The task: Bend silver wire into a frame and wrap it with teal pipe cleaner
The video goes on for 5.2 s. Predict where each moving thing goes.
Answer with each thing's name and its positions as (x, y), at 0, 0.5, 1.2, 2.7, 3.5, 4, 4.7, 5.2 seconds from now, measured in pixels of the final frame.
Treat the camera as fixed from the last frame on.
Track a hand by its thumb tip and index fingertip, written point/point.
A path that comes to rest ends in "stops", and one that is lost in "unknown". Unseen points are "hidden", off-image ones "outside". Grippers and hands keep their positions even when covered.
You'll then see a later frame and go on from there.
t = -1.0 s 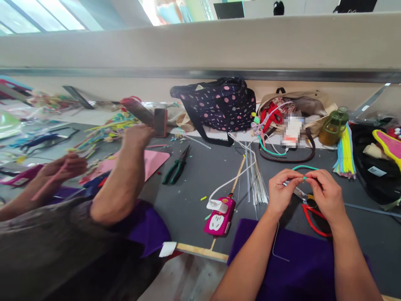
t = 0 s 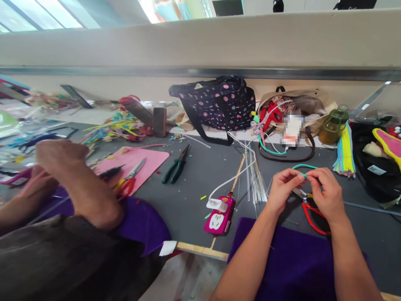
thin silver wire: (297, 181) (298, 185) (292, 189) (298, 182) (296, 191) (297, 177) (297, 177) (295, 232)
short teal pipe cleaner piece: (305, 177) (302, 184) (295, 186) (301, 178) (264, 166) (284, 165) (297, 172) (300, 174)
left hand: (305, 177)/(303, 178) (301, 180)/(300, 185) (295, 180)/(294, 183) (300, 184)/(297, 189) (272, 171)/(273, 174) (288, 169)/(289, 171) (300, 174)/(298, 174) (298, 173)/(296, 175)
right hand: (310, 178)/(306, 180) (308, 182)/(302, 182) (294, 192)/(296, 182) (299, 183)/(302, 186) (354, 180)/(357, 174) (316, 171)/(314, 170) (304, 175)/(300, 176) (299, 178)/(298, 178)

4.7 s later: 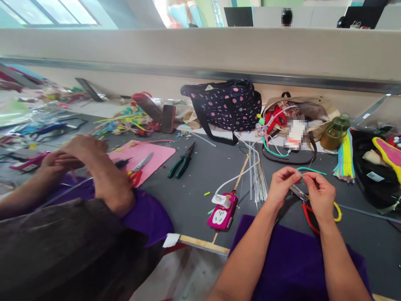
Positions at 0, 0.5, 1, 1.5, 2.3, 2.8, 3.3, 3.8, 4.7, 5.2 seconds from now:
thin silver wire: (300, 178) (296, 229) (300, 231) (303, 228) (302, 181) (302, 181) (302, 184) (303, 185) (305, 182) (305, 179)
short teal pipe cleaner piece: (300, 173) (302, 175) (300, 175) (302, 174) (305, 178) (305, 181) (305, 183) (305, 186) (303, 183) (304, 177)
left hand: (303, 175)/(300, 175) (300, 174)/(298, 176) (302, 175)/(299, 175) (304, 179)/(302, 183) (305, 180)/(302, 185) (306, 179)/(303, 185) (304, 185)/(300, 188) (304, 185)/(298, 187) (306, 184)/(300, 187) (308, 182)/(303, 185)
right hand: (306, 176)/(302, 178) (302, 179)/(300, 180) (301, 178)/(300, 180) (305, 178)/(304, 172) (307, 178)/(305, 178) (307, 178)/(305, 179) (307, 185)/(306, 184) (305, 183)/(303, 183) (307, 183)/(304, 185) (308, 180)/(307, 183)

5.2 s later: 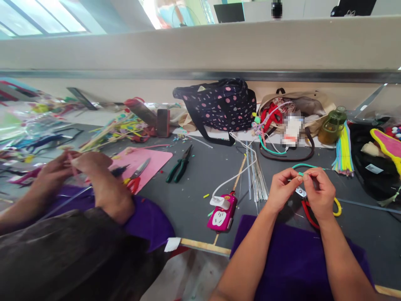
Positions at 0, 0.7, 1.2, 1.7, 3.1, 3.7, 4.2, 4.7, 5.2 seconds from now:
left hand: (304, 178)/(300, 182) (300, 178)/(304, 174) (299, 178)/(304, 173) (301, 178)/(304, 176) (303, 180)/(303, 181) (302, 178)/(300, 185) (300, 182)/(297, 185) (300, 175)/(299, 176) (301, 179)/(303, 177)

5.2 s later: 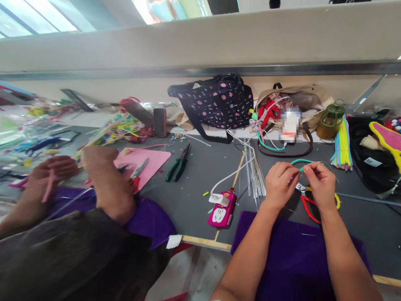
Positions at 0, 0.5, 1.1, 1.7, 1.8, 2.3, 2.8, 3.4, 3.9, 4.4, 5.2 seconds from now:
thin silver wire: (304, 169) (303, 168) (300, 153) (297, 153) (294, 154) (278, 178) (275, 192) (293, 163) (296, 161) (286, 157) (289, 157)
short teal pipe cleaner piece: (301, 170) (300, 169) (288, 156) (296, 145) (292, 143) hidden hidden (332, 128) (325, 123) (317, 121) (307, 120)
left hand: (299, 174)/(300, 173) (301, 172)/(297, 171) (281, 162)/(282, 165) (270, 156)/(273, 155) (267, 155)/(270, 153) (261, 154)/(263, 152) (257, 153)/(259, 151) (296, 169)/(297, 171) (299, 170)/(299, 172) (294, 165)/(294, 169) (298, 169)/(297, 168)
right hand: (304, 167)/(304, 171) (306, 167)/(305, 170) (328, 166)/(329, 158) (323, 162)/(321, 172) (316, 164)/(314, 173) (285, 185)/(281, 187) (279, 192)/(279, 194) (295, 172)/(298, 167) (308, 162)/(299, 166) (297, 170)/(296, 170) (298, 170)/(300, 171)

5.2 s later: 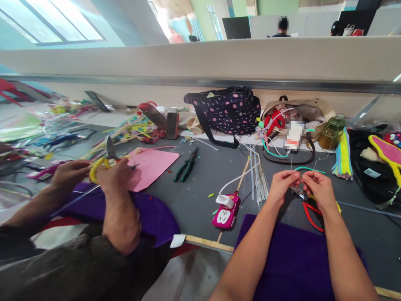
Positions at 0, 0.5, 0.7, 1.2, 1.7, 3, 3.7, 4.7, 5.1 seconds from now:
thin silver wire: (293, 164) (288, 163) (289, 163) (289, 163) (290, 163) (282, 166) (280, 167) stops
short teal pipe cleaner piece: (310, 130) (303, 129) hidden hidden hidden (285, 129) hidden hidden hidden
long teal pipe cleaner: (309, 168) (309, 168) (309, 168) (309, 168) (309, 168) (309, 168) (305, 169) (306, 163) (314, 180)
left hand: (301, 175)/(300, 175) (298, 171)/(297, 173) (299, 172)/(298, 173) (300, 173)/(298, 174) (300, 173)/(300, 174) (295, 173)/(294, 174) (289, 169)/(288, 171) stops
right hand: (301, 176)/(303, 178) (305, 173)/(304, 174) (306, 173)/(305, 174) (306, 173)/(305, 175) (304, 173)/(303, 175) (315, 170)/(313, 168) (293, 176)/(294, 168) (302, 167)/(303, 163) (317, 168)/(322, 170)

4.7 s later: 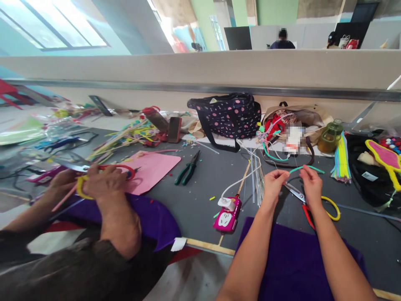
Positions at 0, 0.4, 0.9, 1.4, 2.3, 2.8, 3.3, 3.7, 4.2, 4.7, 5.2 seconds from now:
thin silver wire: (279, 168) (278, 169) (280, 168) (297, 168) (285, 170) (284, 170) (282, 170) (284, 170) (287, 170) stops
long teal pipe cleaner: (306, 166) (314, 182) (295, 168) (291, 179) (313, 196) (312, 194) (306, 199) (305, 199) (306, 199) stops
left hand: (290, 173)/(290, 175) (291, 174)/(290, 176) (291, 172)/(291, 174) (293, 175)/(293, 176) (299, 178)/(296, 180) (298, 177)/(297, 179) (295, 175)/(294, 178) (299, 176)/(297, 179) stops
right hand: (302, 170)/(302, 166) (316, 171)/(321, 173) (294, 181)/(297, 171) (300, 177)/(297, 179) (311, 173)/(311, 171) (311, 172)/(306, 170) (299, 177)/(299, 175) (301, 176)/(301, 176) (304, 175)/(304, 176) stops

